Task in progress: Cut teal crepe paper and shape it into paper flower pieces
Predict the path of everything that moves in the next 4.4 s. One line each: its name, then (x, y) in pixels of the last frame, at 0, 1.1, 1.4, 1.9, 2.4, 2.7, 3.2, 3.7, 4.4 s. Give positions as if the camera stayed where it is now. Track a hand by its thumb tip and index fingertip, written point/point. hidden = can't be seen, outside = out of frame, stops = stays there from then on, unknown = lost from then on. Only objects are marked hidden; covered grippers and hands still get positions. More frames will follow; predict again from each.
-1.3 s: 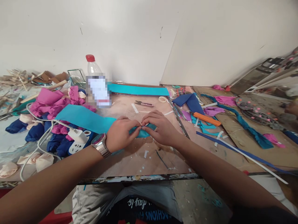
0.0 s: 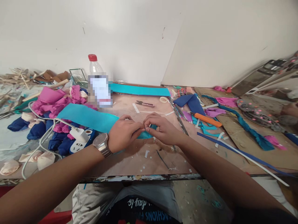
left hand: (144, 129)/(142, 131) (138, 126)/(138, 128) (140, 128)/(140, 128) (141, 130)/(142, 131) (140, 130)/(141, 133) (139, 129)/(139, 132) stops
right hand: (145, 127)/(148, 131) (148, 124)/(149, 125) (147, 126)/(147, 126) (147, 128)/(145, 125) (147, 127)/(146, 127) (150, 125)/(148, 123) (150, 126)/(149, 121) (151, 124)/(150, 124) (154, 116)/(149, 114)

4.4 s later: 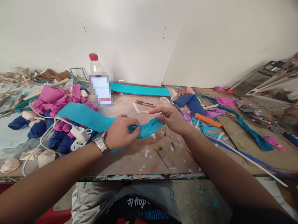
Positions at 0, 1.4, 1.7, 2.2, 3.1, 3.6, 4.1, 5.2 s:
left hand: (139, 128)/(140, 131) (140, 124)/(140, 127) (140, 122)/(140, 127) (142, 124)/(143, 128) (141, 124)/(143, 124) (142, 126)/(146, 124) (142, 128)/(146, 127) (142, 126)/(145, 125)
right hand: (154, 116)/(149, 114) (158, 119)/(152, 107) (162, 116)/(152, 106) (154, 128)/(150, 126) (145, 130)/(146, 130) (144, 125)/(143, 122) (150, 127)/(147, 122) (141, 130)/(142, 135)

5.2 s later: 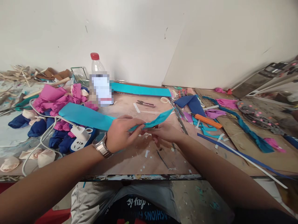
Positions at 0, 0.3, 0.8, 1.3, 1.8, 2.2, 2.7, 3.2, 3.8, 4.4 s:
left hand: (143, 126)/(145, 125) (143, 127)/(145, 124) (142, 124)/(144, 124) (142, 123)/(143, 124) (144, 130)/(143, 134) (146, 133)/(145, 136) (145, 131)/(145, 135) (138, 131)/(144, 131) (137, 129)/(143, 130) (145, 134)/(146, 136)
right hand: (142, 130)/(143, 135) (141, 128)/(144, 134) (141, 140)/(142, 138) (143, 143)/(144, 140) (157, 116)/(151, 113) (150, 133)/(149, 134) (151, 132)/(151, 134) (154, 130)/(154, 132) (151, 131)/(151, 132) (149, 134)/(150, 135)

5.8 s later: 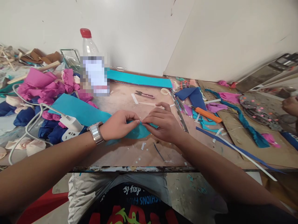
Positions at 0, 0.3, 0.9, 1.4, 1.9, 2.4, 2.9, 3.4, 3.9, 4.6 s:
right hand: (144, 123)/(143, 124) (145, 123)/(143, 124) (145, 122)/(145, 123) (146, 124)/(147, 125) (149, 122)/(150, 124) (146, 125)/(146, 126) (145, 123)/(144, 124) (144, 123)/(144, 124) (145, 123)/(143, 126) (145, 122)/(145, 123)

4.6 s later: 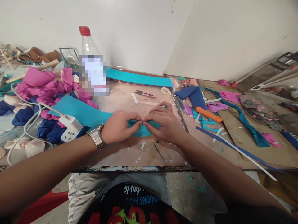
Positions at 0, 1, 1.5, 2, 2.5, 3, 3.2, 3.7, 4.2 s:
left hand: (141, 122)/(142, 125) (142, 123)/(142, 123) (136, 119)/(139, 121) (132, 118)/(136, 120) (140, 124)/(141, 127) (137, 125)/(141, 127) (133, 125)/(139, 128) (131, 122)/(138, 123) (139, 122)/(139, 125)
right hand: (145, 122)/(145, 123) (146, 122)/(146, 124) (151, 120)/(152, 122) (151, 120)/(151, 122) (147, 124)/(143, 123) (144, 124)/(144, 124) stops

